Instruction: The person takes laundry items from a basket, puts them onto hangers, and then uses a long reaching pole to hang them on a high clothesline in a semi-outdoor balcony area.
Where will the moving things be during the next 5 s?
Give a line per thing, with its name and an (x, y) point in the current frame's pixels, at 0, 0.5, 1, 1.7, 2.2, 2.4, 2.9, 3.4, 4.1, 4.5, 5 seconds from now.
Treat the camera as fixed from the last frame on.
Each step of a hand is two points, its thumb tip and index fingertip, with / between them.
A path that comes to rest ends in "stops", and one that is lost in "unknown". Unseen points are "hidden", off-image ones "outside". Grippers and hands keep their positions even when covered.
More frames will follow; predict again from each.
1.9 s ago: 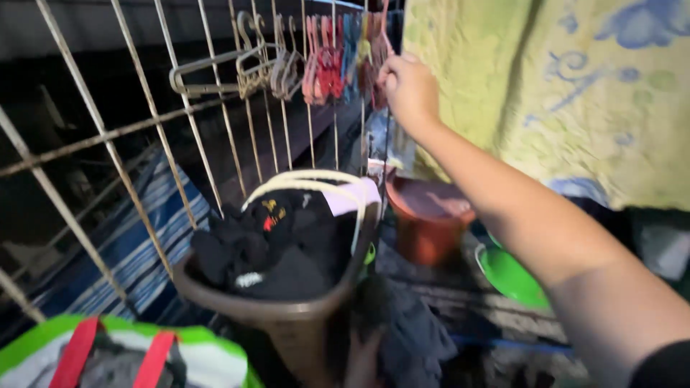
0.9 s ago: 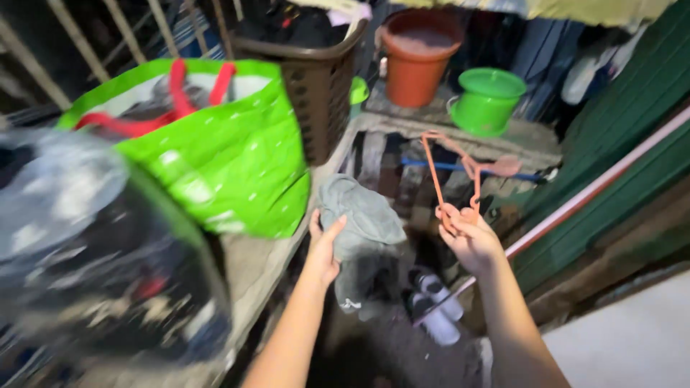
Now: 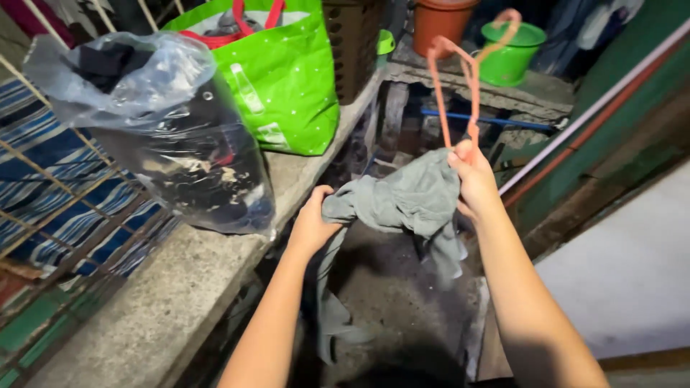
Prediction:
grey towel: (394, 210) (411, 247) (407, 212) (404, 211) (401, 232) (418, 248) (432, 241) (442, 193) (421, 223) (411, 246) (407, 273)
orange plastic hanger: (461, 92) (406, 78) (448, 194) (472, 92) (434, 185) (445, 199) (469, 179) (414, 193) (413, 181) (399, 180) (444, 179)
left hand: (345, 222)/(329, 197) (437, 216)/(418, 159) (359, 128)/(384, 123) (408, 165)/(419, 163) (422, 186)/(431, 187) (448, 225)/(453, 206) (439, 171)/(433, 173) (411, 176)/(408, 184) (416, 163)/(419, 172) (400, 169)/(398, 175) (432, 191)/(429, 195)
right hand: (448, 156)/(459, 157) (424, 159)/(432, 154) (450, 233)/(453, 229) (498, 152)/(486, 142) (478, 287)/(454, 246) (485, 207)/(483, 208) (487, 175)/(477, 172) (494, 140)/(497, 131) (437, 216)/(453, 186) (441, 197)/(444, 195) (423, 206)/(417, 200)

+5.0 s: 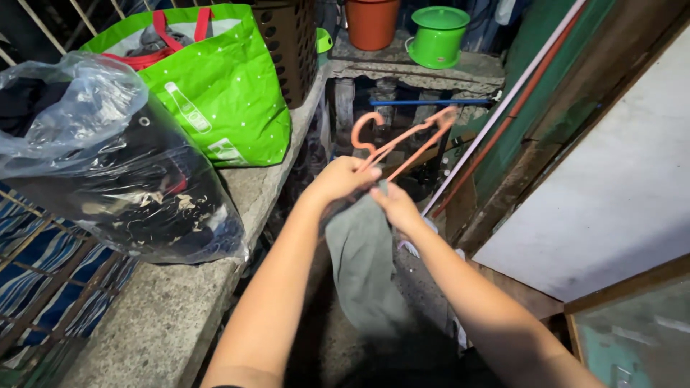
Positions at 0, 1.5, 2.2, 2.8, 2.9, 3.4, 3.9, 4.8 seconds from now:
grey towel: (364, 259) (357, 269) (369, 242) (375, 261) (375, 257) (369, 254) (385, 235) (371, 246)
orange plastic hanger: (383, 162) (368, 159) (375, 139) (374, 170) (375, 159) (383, 167) (372, 159) (381, 164)
left hand: (373, 175)/(372, 179) (330, 222)/(327, 217) (333, 211)/(330, 211) (349, 215)/(348, 210) (348, 219)/(347, 215) (358, 236)/(347, 229) (347, 236)/(329, 238) (336, 239)/(333, 229)
right hand: (369, 191)/(363, 187) (385, 176)/(377, 180) (386, 182)/(378, 180) (368, 199)/(367, 204) (377, 203)/(374, 204) (391, 179)/(391, 180) (429, 146)/(424, 151) (419, 148)/(421, 144)

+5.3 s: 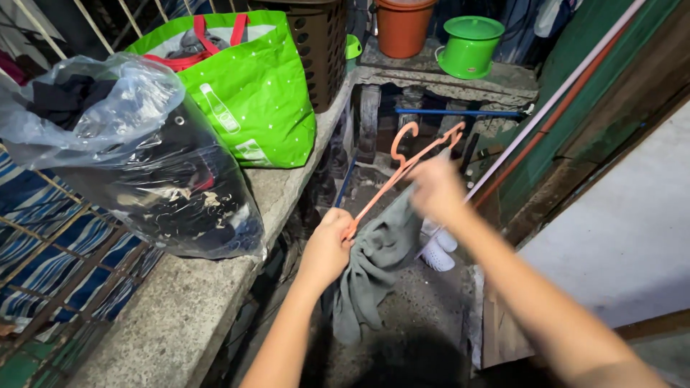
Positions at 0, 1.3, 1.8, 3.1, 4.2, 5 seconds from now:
grey towel: (379, 257) (380, 242) (368, 217) (397, 206) (412, 190) (427, 170)
orange plastic hanger: (408, 175) (390, 161) (407, 143) (411, 96) (443, 61) outside
left hand: (351, 243)/(348, 232) (355, 227)/(353, 225) (417, 211)/(408, 191) (343, 200)/(340, 198) (405, 241)/(388, 225) (387, 225)/(378, 230)
right hand: (423, 189)/(416, 178) (394, 188)/(394, 178) (398, 166)/(394, 170) (471, 122)/(466, 118) (524, 56)/(517, 57) outside

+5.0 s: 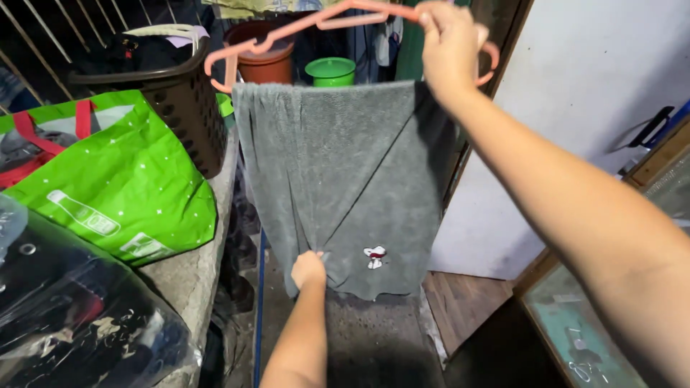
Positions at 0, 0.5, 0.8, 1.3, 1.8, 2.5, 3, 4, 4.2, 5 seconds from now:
grey towel: (340, 189) (334, 174) (333, 215) (332, 228) (331, 252) (308, 244) (300, 251) (348, 162) (340, 142) (315, 74)
orange plastic hanger: (350, 27) (342, 75) (337, 99) (328, 134) (329, 140) (309, 138) (307, 152) (335, 111) (321, 102) outside
long pink forked reaching pole: (391, 106) (391, 106) (391, 106) (391, 106) (391, 106) (391, 106) (391, 106) (391, 106) (404, 8) (336, 61)
left hand: (322, 251)/(315, 260) (319, 254)/(306, 258) (278, 209)/(271, 197) (228, 179)/(199, 165) (249, 187)/(251, 198) (229, 193)/(226, 204) (227, 199)/(223, 207) (322, 106)/(322, 106) (310, 98)/(308, 98) outside

